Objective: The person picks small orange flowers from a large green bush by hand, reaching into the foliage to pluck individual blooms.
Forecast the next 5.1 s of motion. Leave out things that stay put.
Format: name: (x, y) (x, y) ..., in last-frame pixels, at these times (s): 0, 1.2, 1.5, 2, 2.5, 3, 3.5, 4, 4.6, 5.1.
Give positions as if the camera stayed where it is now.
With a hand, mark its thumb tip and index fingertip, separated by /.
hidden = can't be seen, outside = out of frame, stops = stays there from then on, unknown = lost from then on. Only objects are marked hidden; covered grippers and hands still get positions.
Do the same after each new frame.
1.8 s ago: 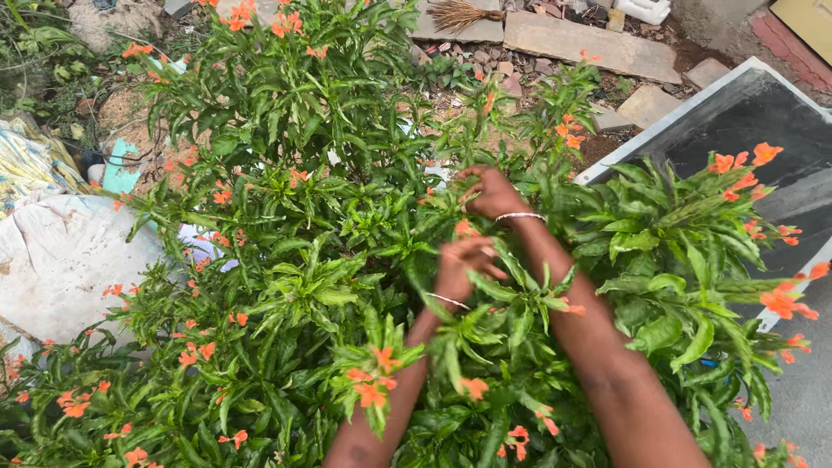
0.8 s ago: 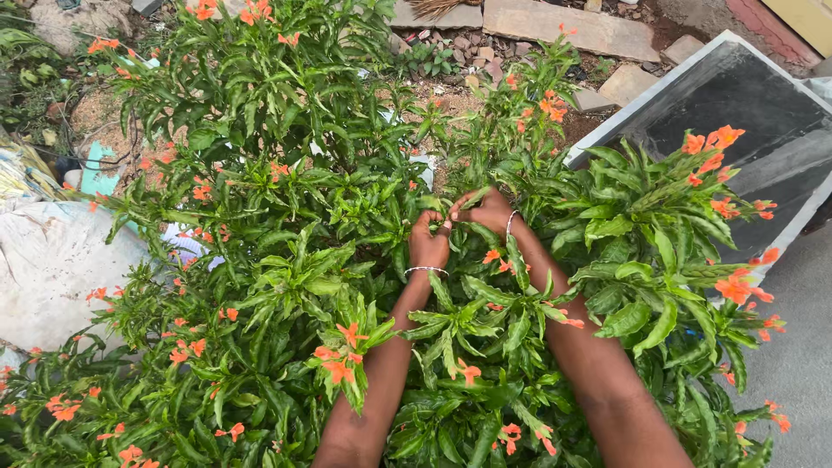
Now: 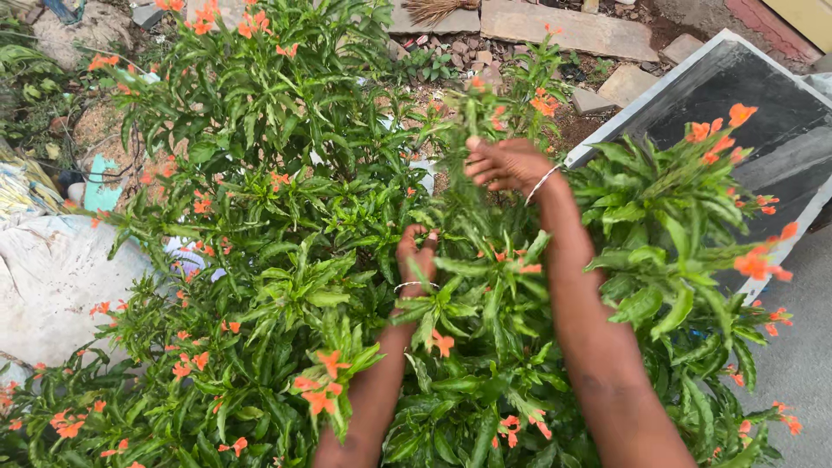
small green flower spike: hidden hidden hidden hidden hidden (568, 178) (629, 135) hidden hidden hidden
left hand: (435, 234)/(428, 231) (506, 171)/(513, 163) (523, 219)/(516, 203) (515, 250)/(511, 249) (517, 222)/(521, 215) (532, 199)/(518, 154) (517, 195)/(517, 178) (541, 194)/(535, 158) (539, 206)/(532, 203) (527, 203)/(531, 200)
right hand: (479, 146)/(478, 163) (530, 211)/(530, 204) (520, 233)/(523, 222) (544, 155)/(581, 130) (544, 167)/(552, 166) (545, 176)/(556, 174) (609, 135)/(629, 127) (561, 190)/(571, 163) (586, 191)/(578, 186) (577, 197)/(573, 194)

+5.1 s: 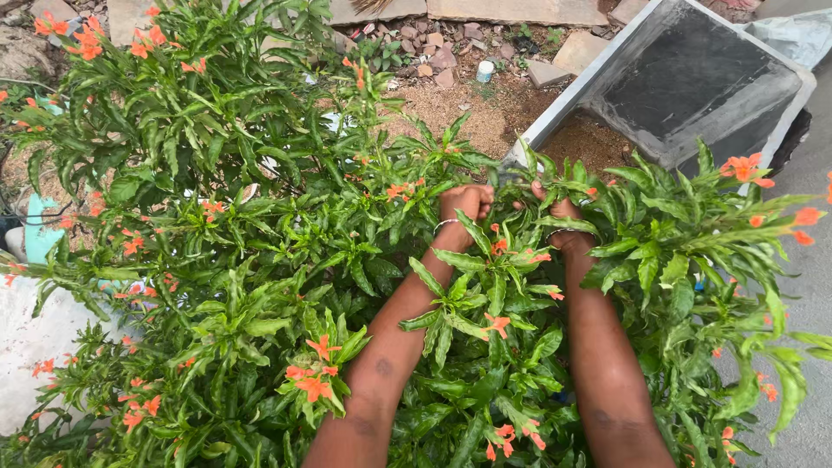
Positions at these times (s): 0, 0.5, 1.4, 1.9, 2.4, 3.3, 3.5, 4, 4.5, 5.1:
left hand: (485, 195)/(490, 192) (453, 203)/(438, 197) (499, 225)/(501, 213) (482, 248)/(477, 237) (491, 229)/(498, 234) (609, 358)/(594, 311) (584, 328)/(586, 297) (381, 266)/(371, 258) (360, 288)/(348, 281) (330, 327)/(323, 324)
right hand: (535, 183)/(531, 179) (604, 193)/(599, 183) (645, 219)/(630, 215) (647, 220)/(634, 216) (640, 217)/(627, 213) (639, 236)/(632, 230) (635, 237)/(627, 234) (560, 190)/(561, 183) (400, 20)/(403, 10) (409, 168)/(416, 168)

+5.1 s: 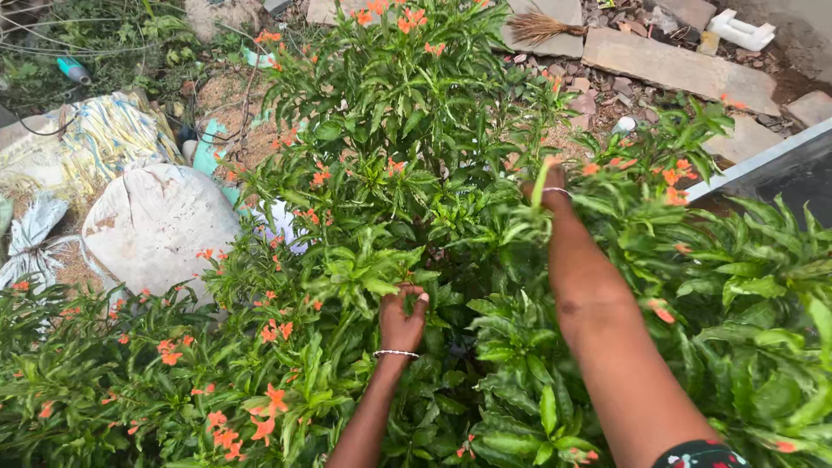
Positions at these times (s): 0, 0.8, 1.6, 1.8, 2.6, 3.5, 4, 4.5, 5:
small green flower spike: hidden hidden hidden hidden hidden (562, 226) (568, 241) (583, 223) (575, 218)
left hand: (426, 298)/(419, 292) (555, 264)/(544, 231) (632, 323)/(627, 327) (627, 327)/(626, 328) (616, 334)/(625, 320) (550, 236)/(553, 222) (543, 244)/(551, 212) (555, 241)/(564, 212) (560, 248)/(561, 225)
right hand: (531, 180)/(536, 181) (564, 286)/(568, 282) (596, 131)/(589, 121) (557, 145)/(556, 130) (549, 148)/(547, 145) (577, 231)/(575, 221) (560, 250)/(561, 235) (564, 233)/(560, 234) (572, 236)/(569, 241)

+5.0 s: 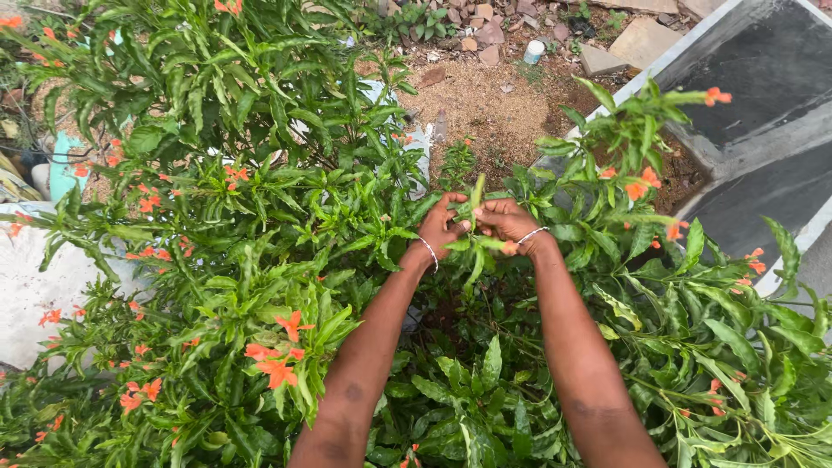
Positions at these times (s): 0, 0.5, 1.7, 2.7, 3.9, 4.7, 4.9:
left hand: (469, 228)/(466, 202) (435, 231)/(432, 196) (273, 310)/(242, 297) (274, 240)/(264, 231) (300, 304)/(279, 283) (304, 372)/(299, 348) (303, 356)/(293, 345)
right hand: (477, 215)/(476, 220) (458, 189)/(450, 185) (229, 118)/(212, 101) (321, 314)/(331, 295) (342, 114)/(341, 111) (298, 68)/outside (330, 94)/(323, 81)

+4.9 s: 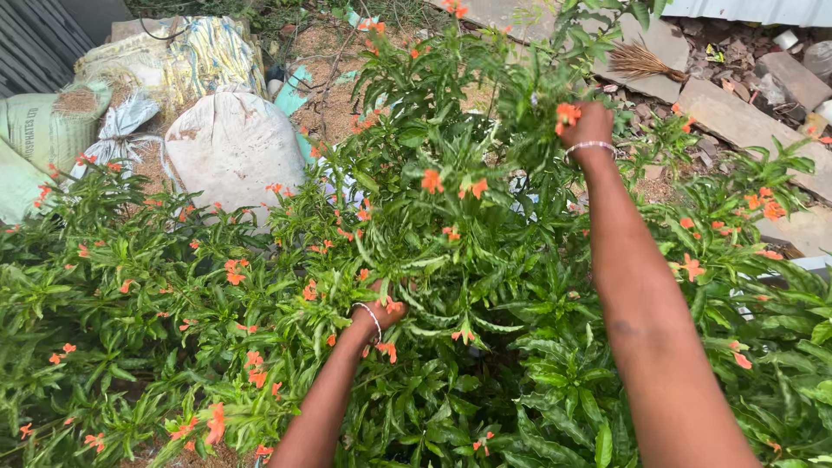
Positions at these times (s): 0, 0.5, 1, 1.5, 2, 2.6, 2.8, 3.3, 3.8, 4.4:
small green flower spike: hidden hidden hidden hidden hidden hidden hidden hidden (536, 203) (550, 188)
left hand: (405, 308)/(397, 297) (478, 229)/(452, 185) (532, 206)/(537, 206) (524, 235)/(537, 218) (528, 222)/(519, 208) (529, 220)/(520, 193) (533, 236)/(540, 222) (531, 228)/(545, 222) (530, 230)/(520, 225) (542, 216)/(535, 216)
right hand: (561, 124)/(562, 112) (554, 255)/(556, 245) (553, 262)/(555, 255) (551, 270)/(554, 261) (555, 268)/(556, 260) stops

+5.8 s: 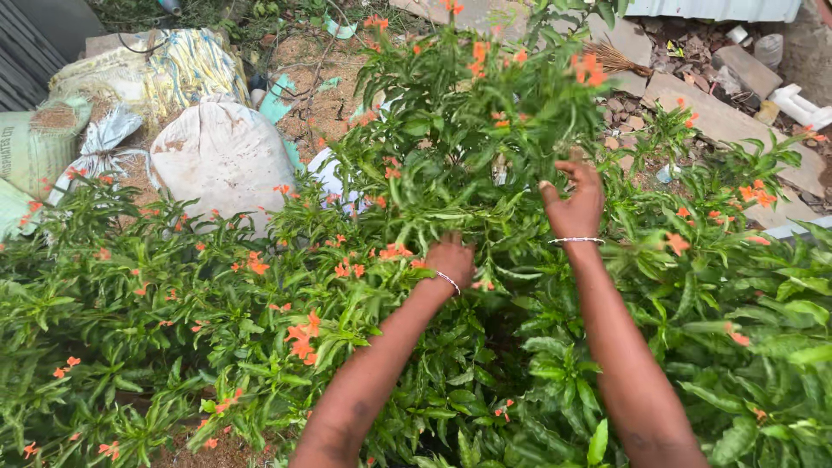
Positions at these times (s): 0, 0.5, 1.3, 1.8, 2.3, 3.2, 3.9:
left hand: (468, 271)/(464, 249) (426, 256)/(431, 223) (342, 245)/(346, 246) (342, 247)/(340, 243) (393, 253)/(382, 243) (353, 300)/(358, 273) (351, 317)/(357, 296)
right hand: (546, 186)/(560, 167) (450, 183)/(451, 166) (357, 138)/(362, 115) (384, 228)/(381, 221) (405, 298)/(403, 287) (455, 189)/(455, 185) (374, 143)/(373, 103)

